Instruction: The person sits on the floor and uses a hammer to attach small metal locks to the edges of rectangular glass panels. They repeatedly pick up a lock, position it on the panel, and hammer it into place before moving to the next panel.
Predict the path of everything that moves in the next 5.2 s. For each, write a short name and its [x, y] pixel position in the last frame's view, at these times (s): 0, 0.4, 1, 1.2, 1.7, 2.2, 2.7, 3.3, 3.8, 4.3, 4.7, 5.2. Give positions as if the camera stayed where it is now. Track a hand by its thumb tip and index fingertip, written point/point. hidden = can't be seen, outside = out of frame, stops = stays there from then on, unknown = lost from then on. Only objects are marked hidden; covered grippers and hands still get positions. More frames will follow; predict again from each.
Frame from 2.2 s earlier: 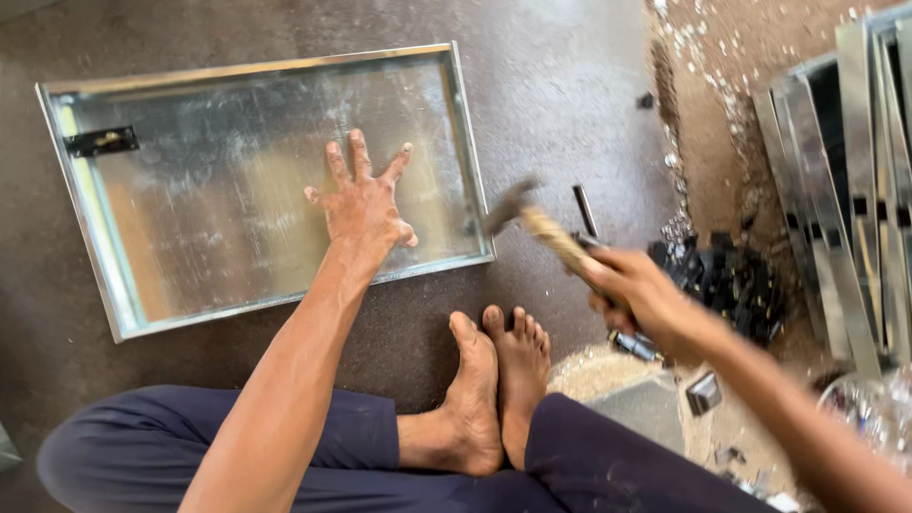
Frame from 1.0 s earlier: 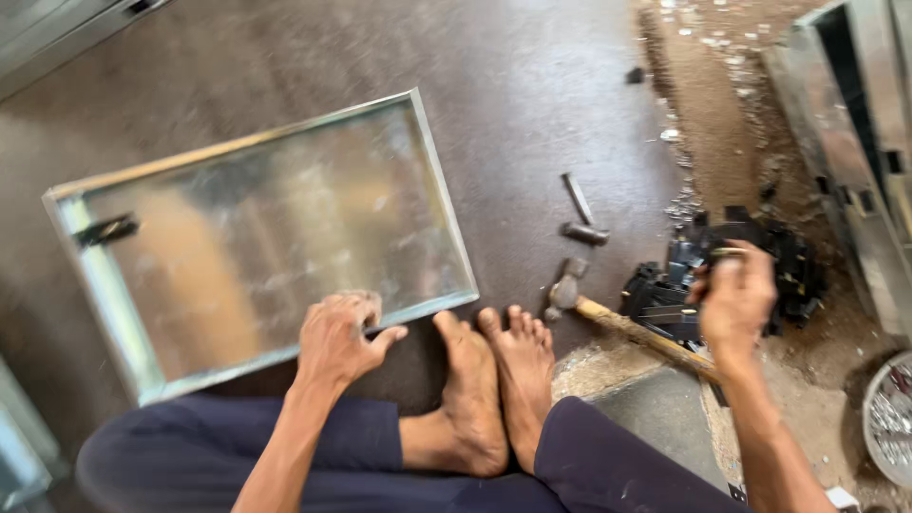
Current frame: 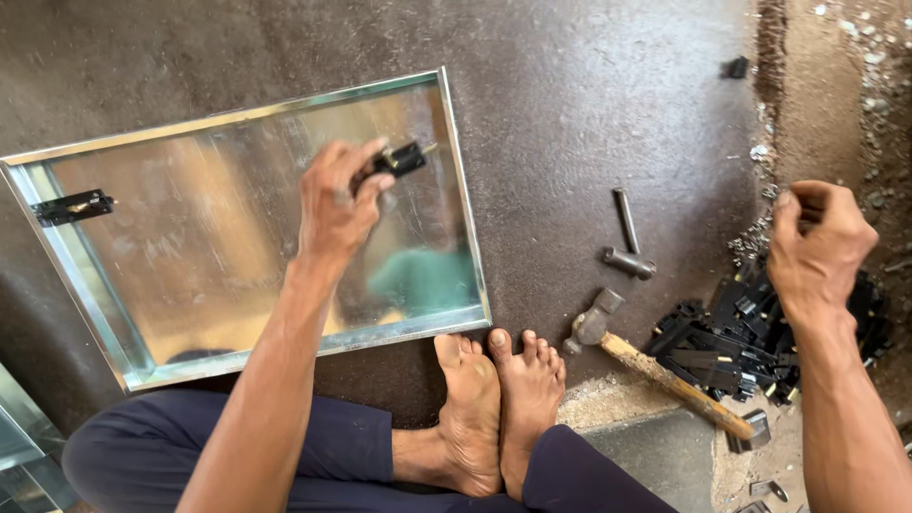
shiny rectangular metal panel: [256, 228] [256, 228] [239, 218] [242, 216] [221, 244] stops
wooden-handled hammer: [648, 368] [648, 368] [648, 368] [648, 368] [643, 373] [558, 178] [539, 152] [733, 248] [735, 155] [612, 114] [655, 169] [643, 245]
black latch with brass bolt: [399, 161] [382, 90] [314, 61] [309, 75] [324, 138] [338, 139] [324, 150] [317, 157] stops
long thin steel punch: [626, 221] [626, 221] [626, 221] [626, 221] [626, 221] [626, 221] [626, 221] [556, 108] [478, 97] [471, 85] [539, 126] [717, 250]
short thick steel punch: [627, 262] [627, 262] [627, 262] [627, 262] [627, 262] [627, 262] [627, 262] [627, 262] [627, 262] [627, 262] [627, 262] [468, 78]
left hand: [387, 179]/[387, 147] [410, 142]/[412, 125] [412, 140]/[407, 119] [416, 133]/[412, 112] [435, 139]/[410, 126] [434, 147]/[420, 142] [423, 142]/[417, 132] [524, 136]/[538, 114] [468, 106]/[473, 97] [460, 104]/[464, 89] [527, 180]/[542, 148] [462, 110]/[469, 77]
right hand: [791, 199]/[797, 196] [559, 132]/[551, 122] [446, 149]/[461, 143] [460, 138]/[473, 136] [635, 397]/[664, 373] [546, 261]/[552, 278] [546, 231]/[552, 262] [706, 341]/[684, 362] [701, 325]/[660, 347] [595, 256]/[593, 268] [667, 251]/[655, 291] [651, 315]/[643, 349]

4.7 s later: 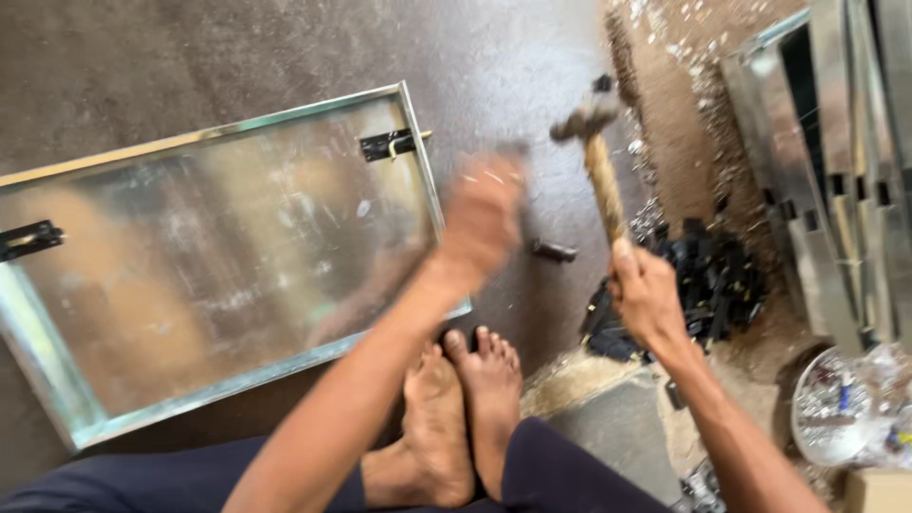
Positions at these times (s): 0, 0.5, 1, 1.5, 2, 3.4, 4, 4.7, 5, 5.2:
shiny rectangular metal panel: [228, 264] [228, 264] [228, 264] [228, 264] [228, 264] [277, 274] [282, 259] [295, 247] stops
wooden-handled hammer: [604, 185] [599, 251] [764, 229] [754, 217] [623, 344] [596, 365] [607, 306] [515, 208] [512, 204] [498, 205]
black latch with brass bolt: [389, 145] [389, 145] [389, 145] [389, 145] [467, 169] [406, 156] [419, 146] [443, 135] stops
long thin steel punch: [510, 154] [657, 236] stops
short thick steel punch: [553, 251] [442, 118] [445, 133] [449, 123] [562, 370] stops
left hand: [509, 197]/[522, 168] [447, 142]/[454, 113] [436, 143]/[444, 117] [437, 136]/[446, 121] [466, 188]/[459, 160] [378, 353]/[362, 358] [380, 247]/[363, 227] [423, 140]/[381, 104] [424, 133]/[382, 85] [422, 138]/[376, 102]
right hand: [626, 248]/[620, 285] [619, 308]/[616, 341] [635, 240]/[615, 265] [552, 242]/[553, 254] [653, 376]/[661, 385] [527, 268]/[543, 237] [632, 352]/[640, 343] [533, 276]/[541, 306] [529, 272]/[538, 298] [528, 269]/[538, 298]

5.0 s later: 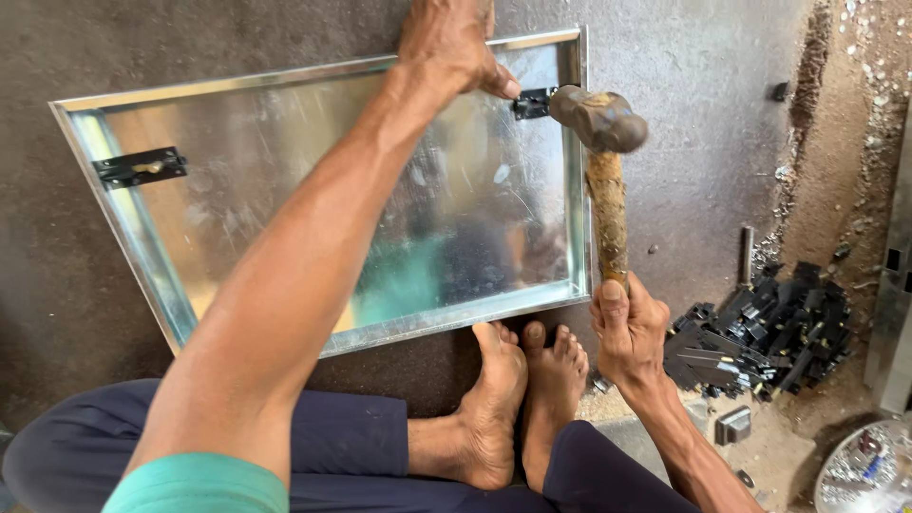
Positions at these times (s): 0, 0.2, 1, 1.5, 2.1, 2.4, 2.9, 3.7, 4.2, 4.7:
shiny rectangular metal panel: [349, 197] [345, 202] [342, 189] [362, 224] stops
wooden-handled hammer: [607, 202] [585, 197] [571, 197] [864, 321] [749, 303] [727, 243] [628, 194] [907, 253] outside [711, 277]
black latch with brass bolt: [539, 103] [540, 103] [541, 93] [568, 122] stops
long thin steel punch: [747, 255] [747, 255] [747, 255] [747, 255] [564, 85] [530, 105] [532, 109] outside outside [581, 202]
left hand: [514, 89]/[480, 16] [509, 94]/[469, 37] [505, 89]/[463, 43] [692, 233]/[725, 229] [569, 111]/[590, 85] [521, 108]/[537, 90] [514, 99]/[545, 79] [517, 91]/outside [520, 89]/outside [583, 116]/[538, 72]
right hand: [607, 283]/[602, 306] [602, 276]/[597, 304] [597, 278]/[593, 303] [777, 387]/[733, 385] [715, 377]/[685, 391] [717, 340]/[683, 356] [658, 288]/[639, 311] [739, 310]/[691, 310] [707, 282]/[670, 283] [704, 333]/[705, 344]

